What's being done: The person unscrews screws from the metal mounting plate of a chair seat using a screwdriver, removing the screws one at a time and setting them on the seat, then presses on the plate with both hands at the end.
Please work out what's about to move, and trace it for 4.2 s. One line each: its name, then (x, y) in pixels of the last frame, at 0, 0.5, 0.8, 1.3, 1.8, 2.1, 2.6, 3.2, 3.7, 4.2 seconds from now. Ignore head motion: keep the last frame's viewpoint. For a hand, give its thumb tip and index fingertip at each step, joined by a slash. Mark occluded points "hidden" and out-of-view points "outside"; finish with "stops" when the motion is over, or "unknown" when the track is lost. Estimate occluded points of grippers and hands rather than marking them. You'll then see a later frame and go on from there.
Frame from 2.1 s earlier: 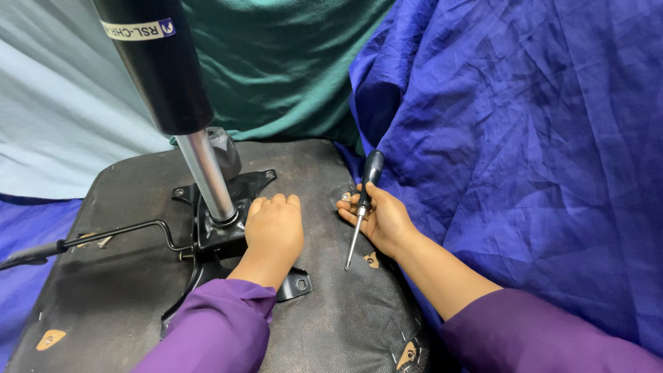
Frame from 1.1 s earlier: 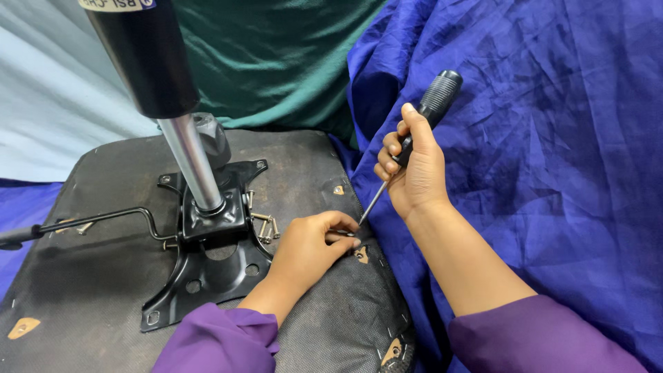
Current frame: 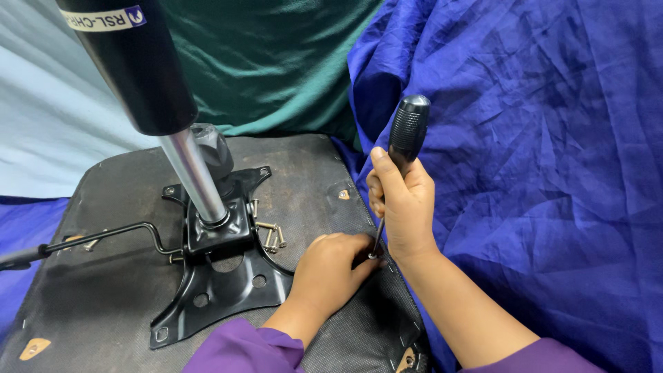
black-handled screwdriver: (397, 166) (376, 165) (363, 174) (384, 170) (384, 161) (370, 210) stops
left hand: (381, 262)/(369, 256) (382, 257)/(369, 257) (377, 260)/(367, 254) (377, 257)/(372, 255) (378, 259)/(387, 248) (380, 260)/(378, 253) (382, 268)/(376, 245) (377, 263)/(374, 242) (378, 263)/(373, 246) (373, 263)/(379, 244)
right hand: (378, 153)/(380, 167) (373, 167)/(358, 163) (358, 199)/(355, 178) (371, 194)/(368, 180) (376, 169)/(380, 173) (359, 217)/(368, 211) stops

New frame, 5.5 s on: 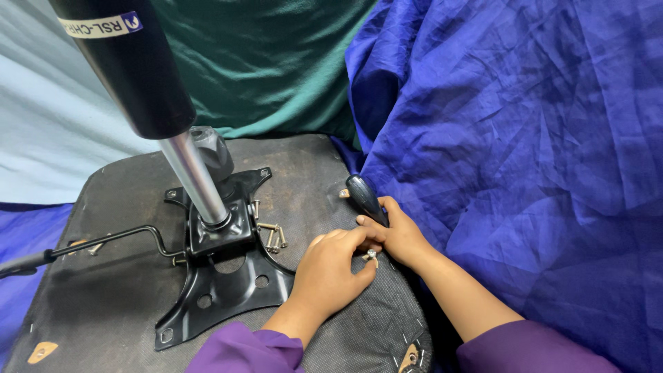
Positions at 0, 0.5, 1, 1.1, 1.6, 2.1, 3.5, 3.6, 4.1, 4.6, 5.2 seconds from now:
black-handled screwdriver: (374, 210) (400, 160) (413, 173) (410, 175) (409, 177) (399, 176) (376, 177) (378, 177) (377, 178) (385, 177) (383, 173)
left hand: (378, 262)/(378, 243) (377, 261)/(377, 249) (376, 259)/(373, 252) (376, 259)/(374, 251) (376, 262)/(371, 250) stops
right hand: (360, 219)/(371, 206) (382, 148)/(388, 166) (391, 153)/(395, 168) (389, 154)/(394, 167) (387, 159)/(391, 168) (375, 165)/(383, 167) (366, 204)/(363, 183) (364, 208)/(364, 188) (364, 210)/(362, 186) (370, 205)/(372, 188) (375, 199)/(368, 183)

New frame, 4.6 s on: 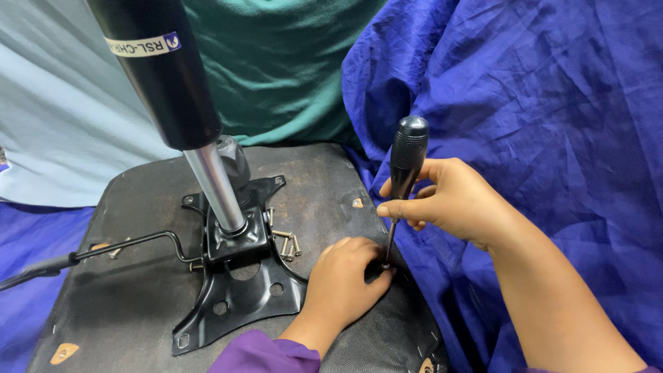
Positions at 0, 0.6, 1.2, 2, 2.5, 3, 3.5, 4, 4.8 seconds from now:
black-handled screwdriver: (401, 188) (400, 184) (394, 186) (392, 183) (399, 183) (391, 189) (391, 199) (401, 189) (326, 220)
right hand: (386, 215)/(387, 198) (392, 210)/(384, 193) (386, 211)/(380, 196) (383, 209)/(377, 194) (390, 206)/(382, 190) (386, 207)/(377, 195) (363, 221)/(384, 207) (394, 200)/(396, 175) (391, 251)/(380, 242)

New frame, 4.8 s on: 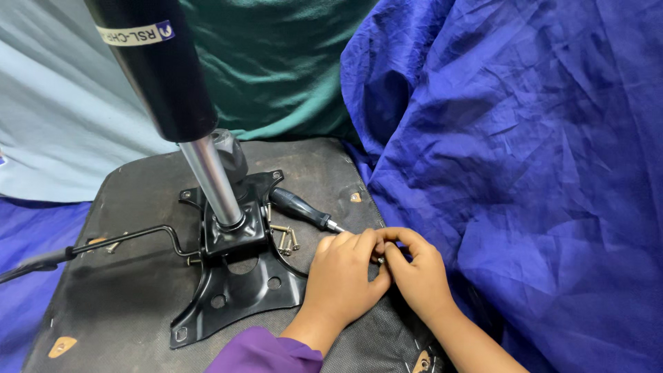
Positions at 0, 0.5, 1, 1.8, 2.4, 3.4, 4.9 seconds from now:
left hand: (388, 262)/(378, 250) (370, 256)/(371, 244) (369, 259)/(374, 241) (368, 260)/(376, 237) stops
right hand: (389, 246)/(379, 237) (382, 258)/(380, 243) (383, 259)/(388, 252) (380, 260)/(390, 255) (381, 263)/(389, 254) (385, 264)/(387, 252) (383, 261)/(393, 256)

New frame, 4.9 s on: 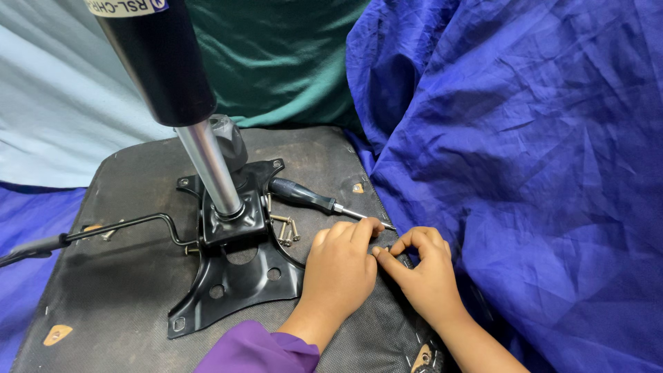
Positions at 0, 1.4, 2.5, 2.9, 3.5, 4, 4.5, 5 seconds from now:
left hand: (371, 250)/(378, 230) (361, 249)/(376, 248) (371, 254)/(387, 243) (370, 256)/(389, 249) (370, 257)/(386, 250) (361, 252)/(375, 230) (362, 253)/(376, 232) (380, 257)/(375, 245)
right hand: (382, 256)/(393, 251) (410, 230)/(395, 246) (408, 231)/(398, 253) (407, 231)/(396, 251) (394, 255)/(389, 239) (390, 260)/(386, 248) (384, 261)/(387, 250) (373, 193)/(373, 179)

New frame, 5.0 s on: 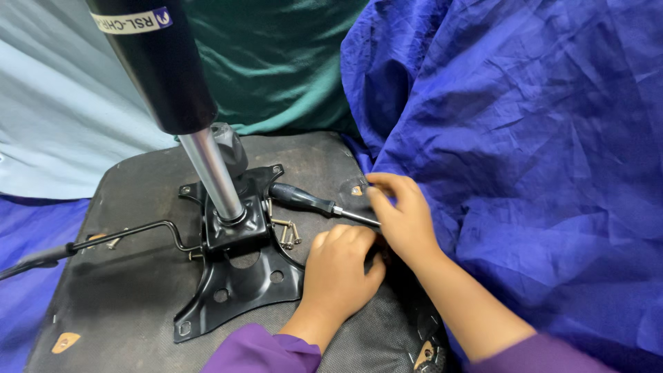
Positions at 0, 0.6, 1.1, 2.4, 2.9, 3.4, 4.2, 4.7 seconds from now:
black-handled screwdriver: (327, 207) (337, 194) (408, 187) (396, 182) (389, 182) (396, 184) (410, 184) (411, 188)
right hand: (371, 195)/(371, 181) (329, 195)/(327, 184) (396, 188)/(386, 174) (379, 192)/(375, 174) (360, 204)/(371, 192) (368, 205)/(385, 181) (404, 150)/(420, 101) (405, 130)/(410, 113)

